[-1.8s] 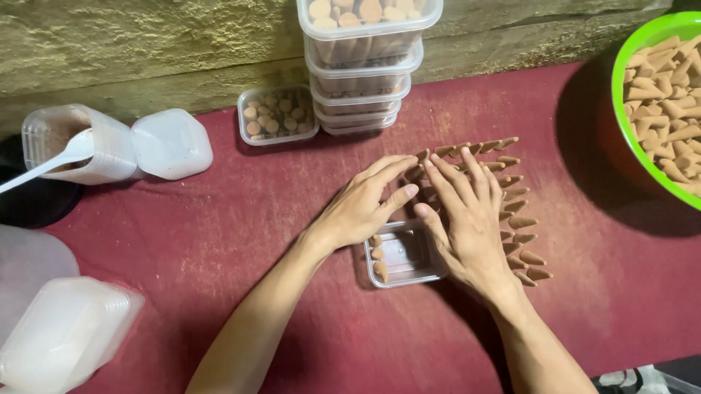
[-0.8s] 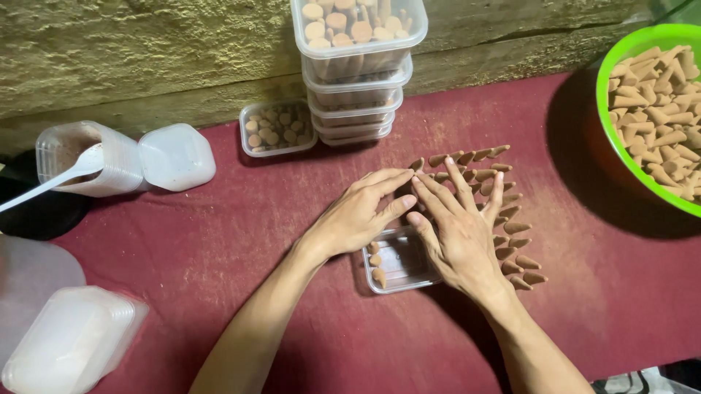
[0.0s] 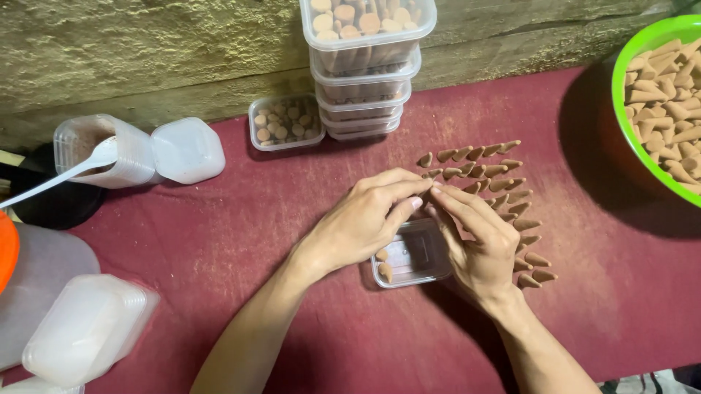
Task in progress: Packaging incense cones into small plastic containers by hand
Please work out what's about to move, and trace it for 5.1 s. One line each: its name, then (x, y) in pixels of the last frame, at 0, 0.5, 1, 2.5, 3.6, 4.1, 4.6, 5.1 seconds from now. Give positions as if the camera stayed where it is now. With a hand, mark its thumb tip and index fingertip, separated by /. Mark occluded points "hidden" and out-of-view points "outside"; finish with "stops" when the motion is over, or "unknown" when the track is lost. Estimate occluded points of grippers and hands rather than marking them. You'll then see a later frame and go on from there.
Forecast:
brown incense cone: (425, 197) (422, 210) (417, 223) hidden hidden hidden (398, 238) hidden
left hand: (417, 199)/(434, 186) (417, 216)/(432, 202) (416, 226)/(418, 219) (397, 272)/(386, 243) (391, 236)/(389, 226) (407, 229)/(408, 213) (431, 202)/(434, 185) (441, 214)/(440, 201)
right hand: (426, 210)/(429, 192) (420, 221)/(426, 209) (412, 231)/(420, 216) (404, 253)/(404, 244) (413, 250)/(409, 236) (420, 229)/(422, 219) (462, 203)/(453, 182) (451, 214)/(445, 202)

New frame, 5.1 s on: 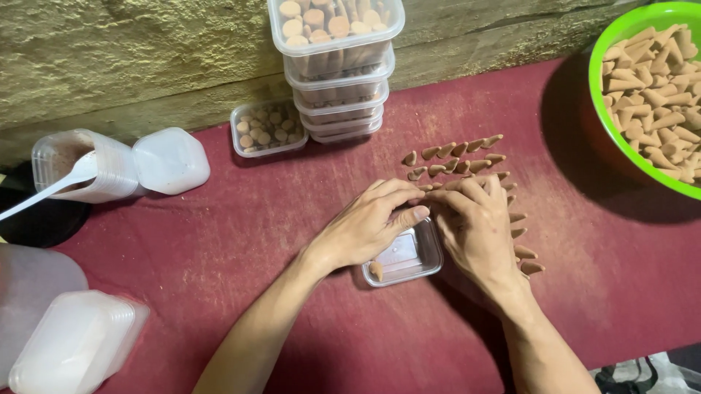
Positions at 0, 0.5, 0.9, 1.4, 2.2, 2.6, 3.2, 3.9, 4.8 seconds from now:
brown incense cone: hidden hidden hidden (424, 202) (403, 232) (395, 247) hidden hidden hidden
left hand: (424, 211)/(424, 198) (426, 212)/(425, 203) (426, 210)/(426, 201) (426, 217)/(426, 200) (399, 242)/(385, 252) (381, 270)/(377, 264) (386, 278)/(381, 260) (382, 265)/(374, 257) (376, 263)/(378, 244)
right hand: (437, 211)/(430, 198) (434, 209)/(426, 199) (433, 207)/(422, 199) (432, 203)/(426, 198) (410, 238)/(404, 237) (400, 258)/(398, 255) (396, 259)/(402, 255) (393, 256)/(394, 250) (384, 269)/(396, 266)

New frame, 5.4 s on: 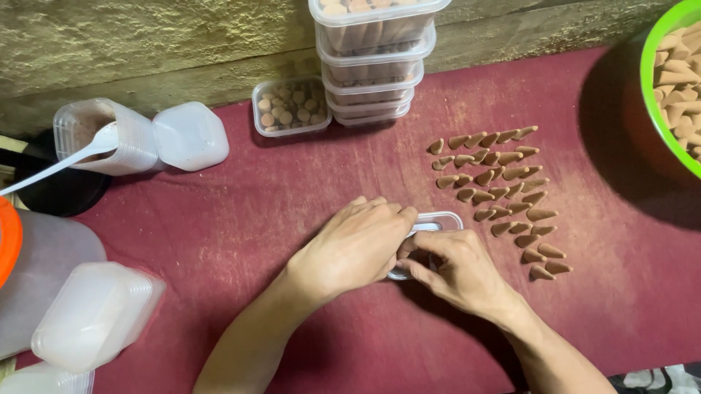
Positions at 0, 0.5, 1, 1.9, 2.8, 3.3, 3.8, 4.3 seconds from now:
brown incense cone: (445, 182) (445, 182) (445, 182) (445, 182) (450, 182) (445, 195) (435, 216) (423, 237)
left hand: (391, 254)/(398, 233) (386, 250)/(397, 230) (384, 249)/(395, 225) (446, 193)/(449, 175) (444, 197)/(451, 184) (448, 206)/(447, 189) (433, 226)/(436, 215) (419, 251)/(420, 230)
right hand: (398, 263)/(405, 259) (396, 265)/(401, 258) (405, 249)/(408, 245) (456, 183)/(462, 172) (461, 189)/(456, 183) (449, 201)/(445, 196) (437, 225)/(436, 223) (426, 251)/(428, 248)

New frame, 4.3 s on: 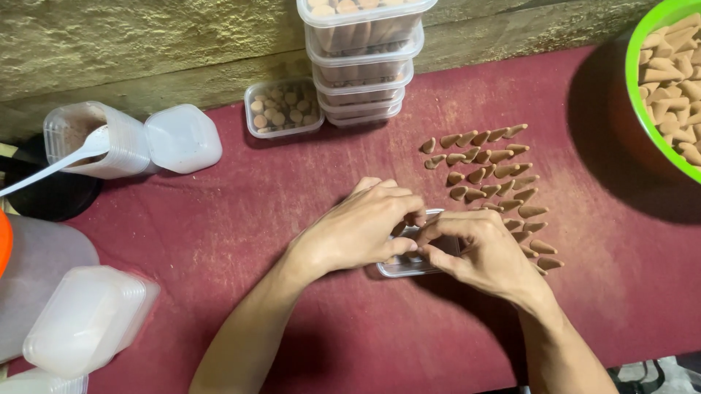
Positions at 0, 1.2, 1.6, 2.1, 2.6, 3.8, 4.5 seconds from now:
brown incense cone: (416, 236) (403, 257) stops
left hand: (412, 250)/(413, 229) (396, 258)/(406, 226) (394, 256)/(407, 226) (421, 224)/(429, 195) (430, 183)/(442, 156) (404, 165)/(434, 163) (407, 169)/(435, 165)
right hand: (419, 250)/(420, 247) (404, 266)/(418, 263) (403, 266)/(414, 261) (429, 216)/(433, 205) (442, 183)/(462, 146) (443, 165)/(440, 154) (441, 170)/(437, 161)

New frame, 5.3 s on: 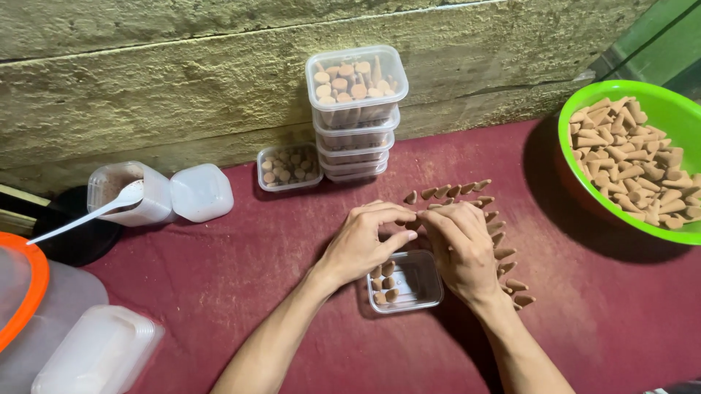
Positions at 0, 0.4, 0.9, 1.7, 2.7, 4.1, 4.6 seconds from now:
brown incense cone: (414, 223) (415, 239) (407, 257) (400, 259) stops
left hand: (411, 235)/(420, 218) (409, 243)/(415, 241) (402, 263)/(402, 257) (394, 270)/(400, 254) (392, 270)/(403, 249) (396, 269)/(407, 243) (396, 267)/(407, 235)
right hand: (428, 223)/(419, 214) (425, 242)/(419, 236) (412, 266)/(412, 262) (410, 274)/(418, 276) (412, 272)/(419, 278) (414, 273)/(417, 273) (412, 276)/(411, 267)

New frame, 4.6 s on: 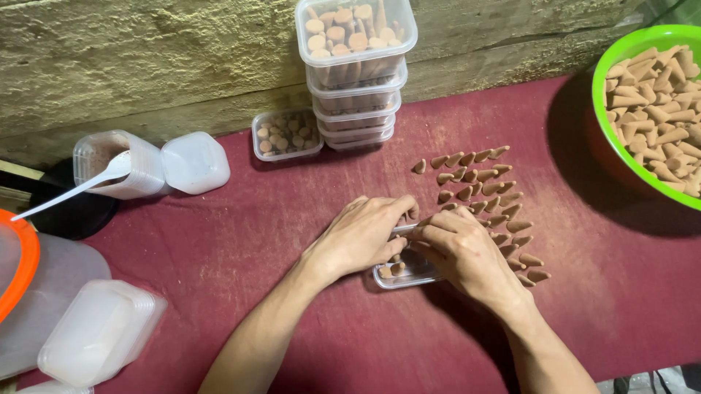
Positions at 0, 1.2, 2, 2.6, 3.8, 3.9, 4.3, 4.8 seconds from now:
brown incense cone: (419, 166) (419, 166) (417, 171) (429, 182) (418, 234) (417, 235) (417, 244) (417, 246)
left hand: (401, 244)/(414, 210) (409, 185)/(412, 173) (419, 172)/(422, 165) (428, 187)/(434, 179) (414, 242)/(420, 230) (412, 244)/(418, 235) (410, 252)/(412, 246) (410, 254)/(410, 253)
right hand: (418, 253)/(417, 244) (433, 202)/(445, 170) (423, 205)/(431, 170) (426, 205)/(430, 183) (416, 246)/(425, 233) (415, 247)/(423, 236) (416, 258)/(424, 246) (421, 264)/(427, 248)

